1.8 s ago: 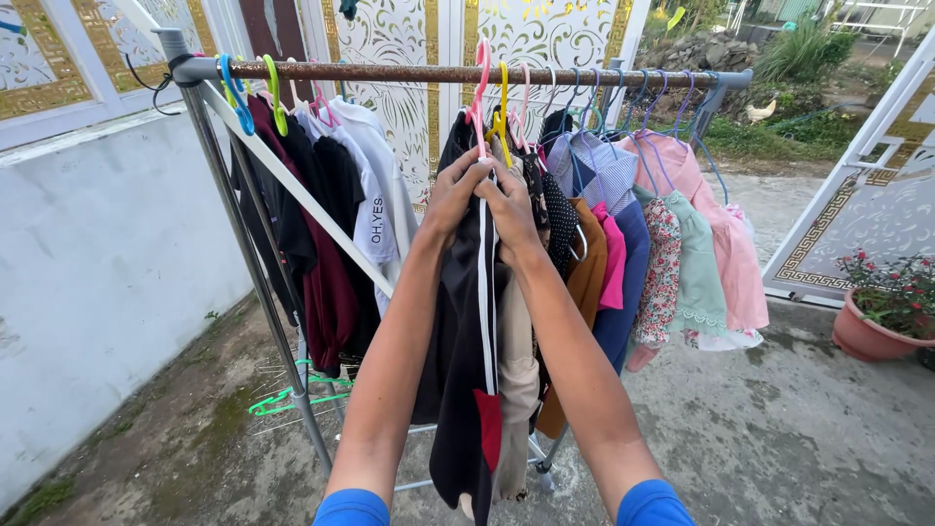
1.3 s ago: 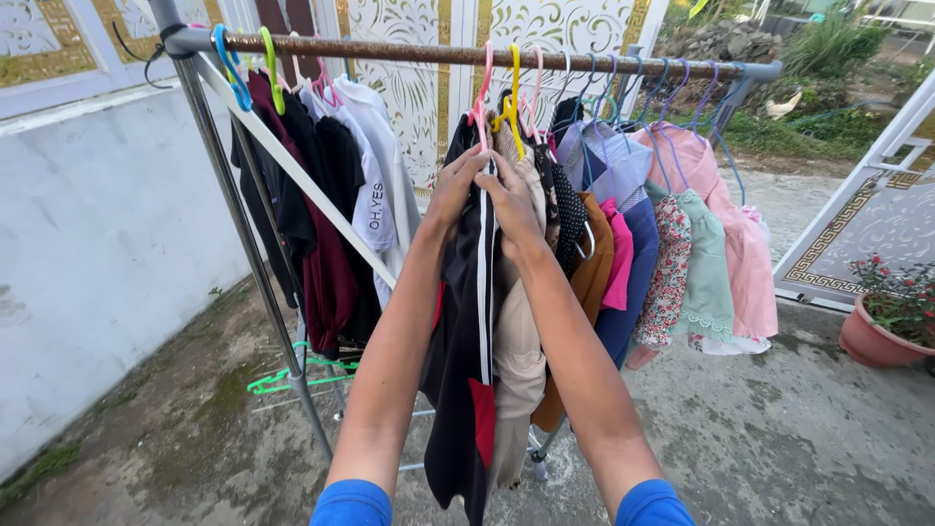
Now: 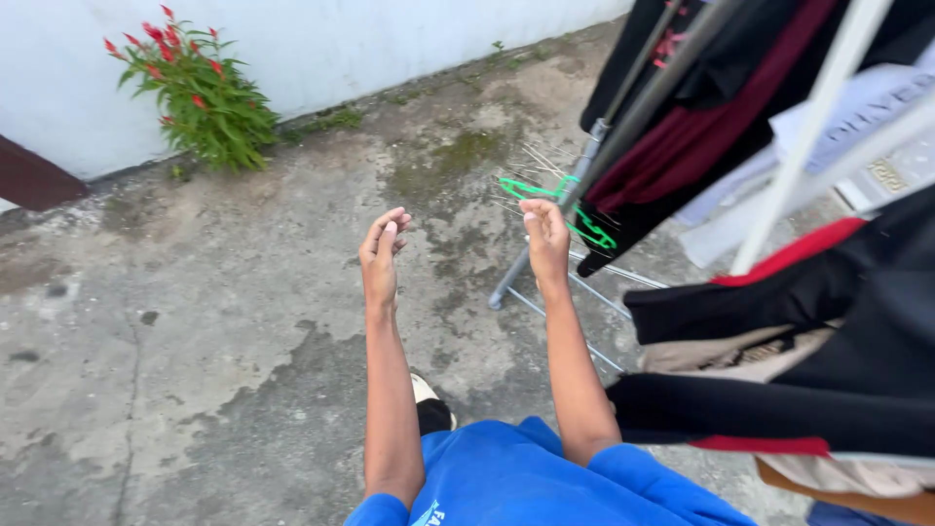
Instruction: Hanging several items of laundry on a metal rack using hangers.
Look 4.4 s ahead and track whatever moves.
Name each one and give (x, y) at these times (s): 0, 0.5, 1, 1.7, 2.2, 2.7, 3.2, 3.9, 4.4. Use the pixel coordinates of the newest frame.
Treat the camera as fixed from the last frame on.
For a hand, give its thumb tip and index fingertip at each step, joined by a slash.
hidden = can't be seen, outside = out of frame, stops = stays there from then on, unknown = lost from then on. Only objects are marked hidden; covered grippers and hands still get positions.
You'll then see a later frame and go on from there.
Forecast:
left hand: (391, 224)/(400, 210) (324, 121)/(332, 110) outside outside outside outside outside outside outside
right hand: (528, 214)/(526, 205) (452, 119)/(449, 113) outside outside outside outside outside outside outside

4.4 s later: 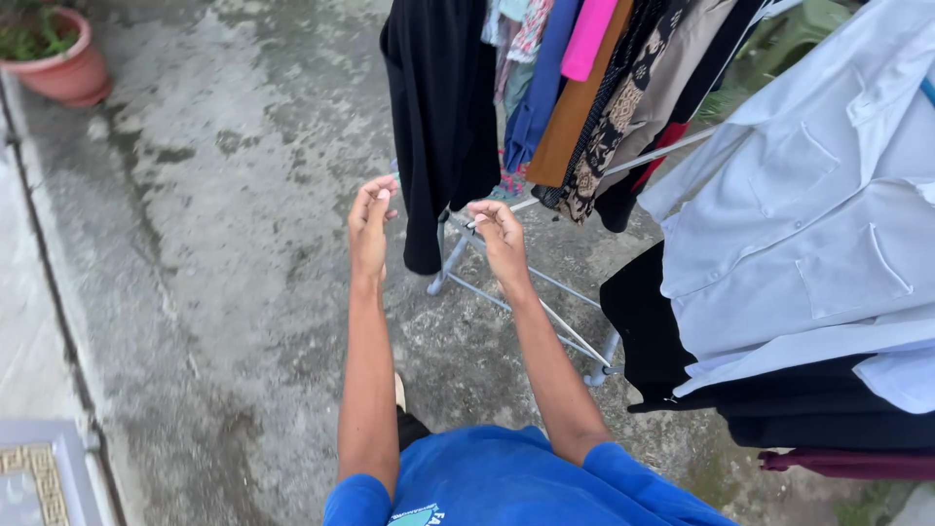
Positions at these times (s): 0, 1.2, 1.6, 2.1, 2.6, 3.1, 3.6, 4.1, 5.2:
black pants on a teal hanger: (441, 110) (482, 96) (481, 117) (463, 228) (392, 224) (286, 204) (280, 173) (358, 171) (479, 422)
left hand: (383, 194)/(391, 183) outside outside (436, 130)/(451, 121) (281, 187)/(293, 179) (165, 138)/(181, 132) (200, 73)/(215, 76) (271, 61)/(282, 73) (483, 468)/(507, 476)
right hand: (477, 216)/(473, 208) outside outside (422, 152)/(420, 129) (283, 216)/(286, 194) (170, 164)/(169, 147) (201, 103)/(199, 88) (265, 79)/(263, 80) (453, 458)/(461, 450)

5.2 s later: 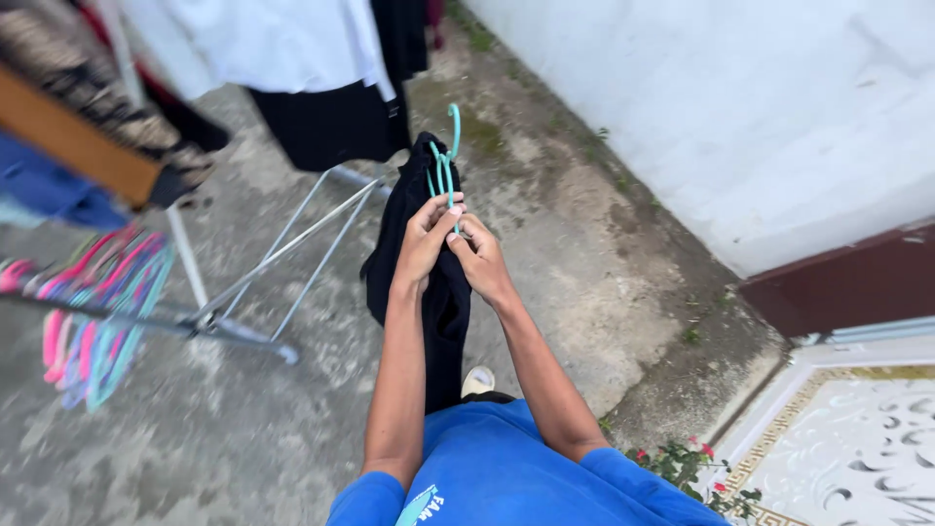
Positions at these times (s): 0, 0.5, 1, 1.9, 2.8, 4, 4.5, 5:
black pants on a teal hanger: (427, 270) (544, 144) (597, 42) outside outside outside outside outside
left hand: (456, 210)/(461, 197) (563, 106)/(564, 94) outside outside outside outside outside outside
right hand: (451, 233)/(445, 229) (557, 125)/(566, 102) outside outside outside outside outside outside

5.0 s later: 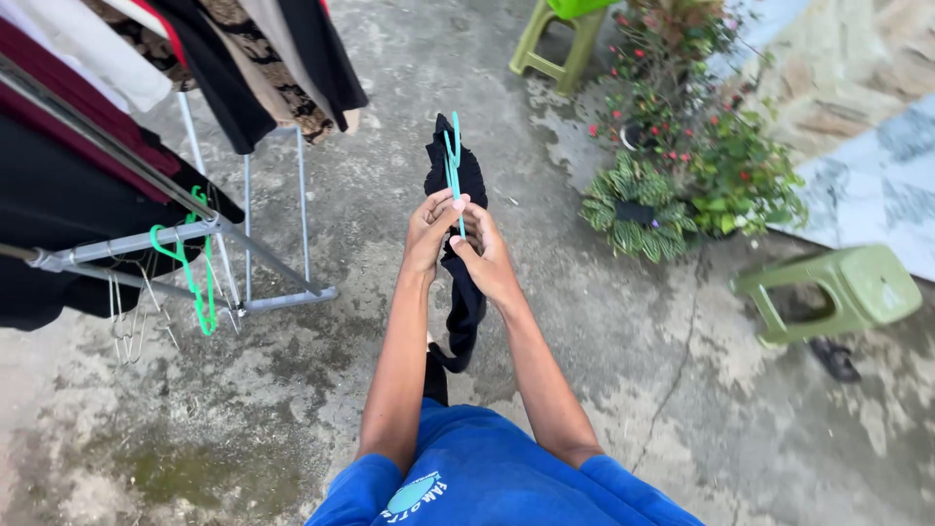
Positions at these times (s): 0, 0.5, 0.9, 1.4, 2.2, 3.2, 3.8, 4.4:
black pants on a teal hanger: (460, 248) (427, 142) (357, 75) (275, 3) outside outside outside outside
left hand: (459, 205)/(457, 190) (385, 78)/(379, 83) (325, 14)/(314, 21) outside outside outside outside outside
right hand: (453, 239)/(460, 203) (407, 112)/(391, 76) (372, 45)/(341, 23) outside outside outside outside outside

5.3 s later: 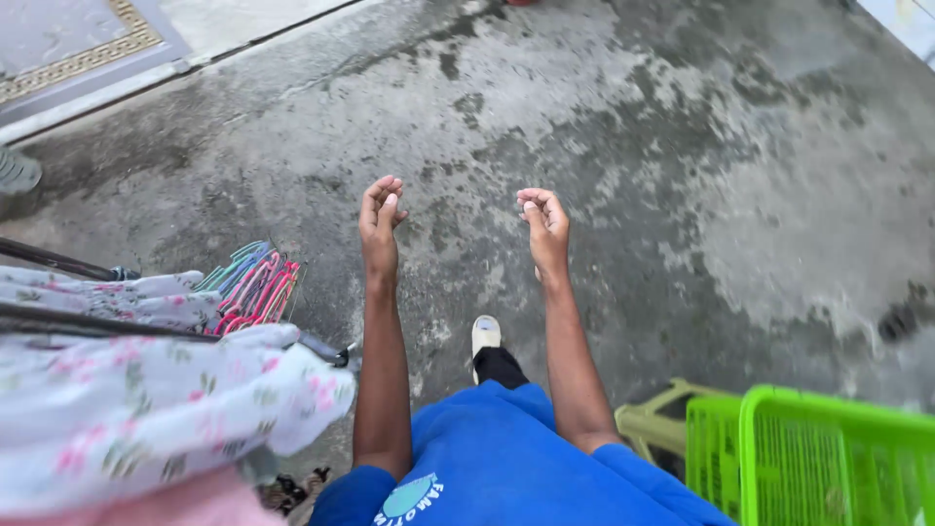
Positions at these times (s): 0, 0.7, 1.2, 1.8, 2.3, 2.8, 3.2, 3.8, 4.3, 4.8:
left hand: (389, 193)/(389, 175) (198, 106)/(188, 96) outside outside outside outside outside unknown
right hand: (529, 202)/(524, 193) (314, 38)/(305, 34) outside outside outside outside outside unknown

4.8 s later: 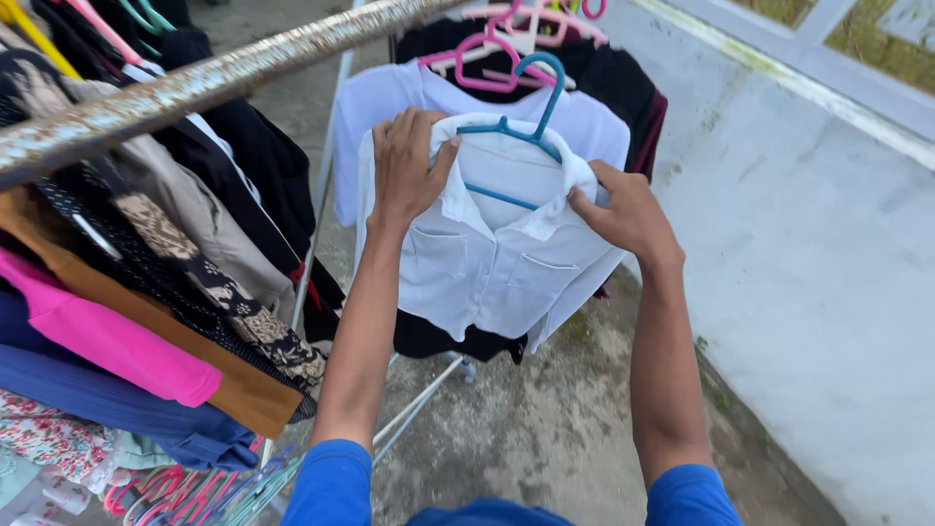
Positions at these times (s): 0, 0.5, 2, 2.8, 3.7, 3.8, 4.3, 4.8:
white collared shirt on a blue hanger: (489, 248) (523, 364) (741, 285) (648, 150) (554, 106) (539, 102) (468, 89) (419, 84)
left hand: (455, 139)/(442, 125) (497, 283)/(491, 260) (768, 291)/(757, 282) (654, 143)/(648, 145) (557, 93)/(546, 94) (541, 88)/(531, 89) (463, 80)/(459, 81) (401, 66)/(398, 70)
right hand: (571, 193)/(574, 176) (572, 335)/(578, 331) (744, 316)/(741, 296) (654, 166)/(645, 153) (553, 98)/(548, 100) (535, 93)/(530, 95) (470, 78)/(465, 82) (410, 71)/(402, 72)

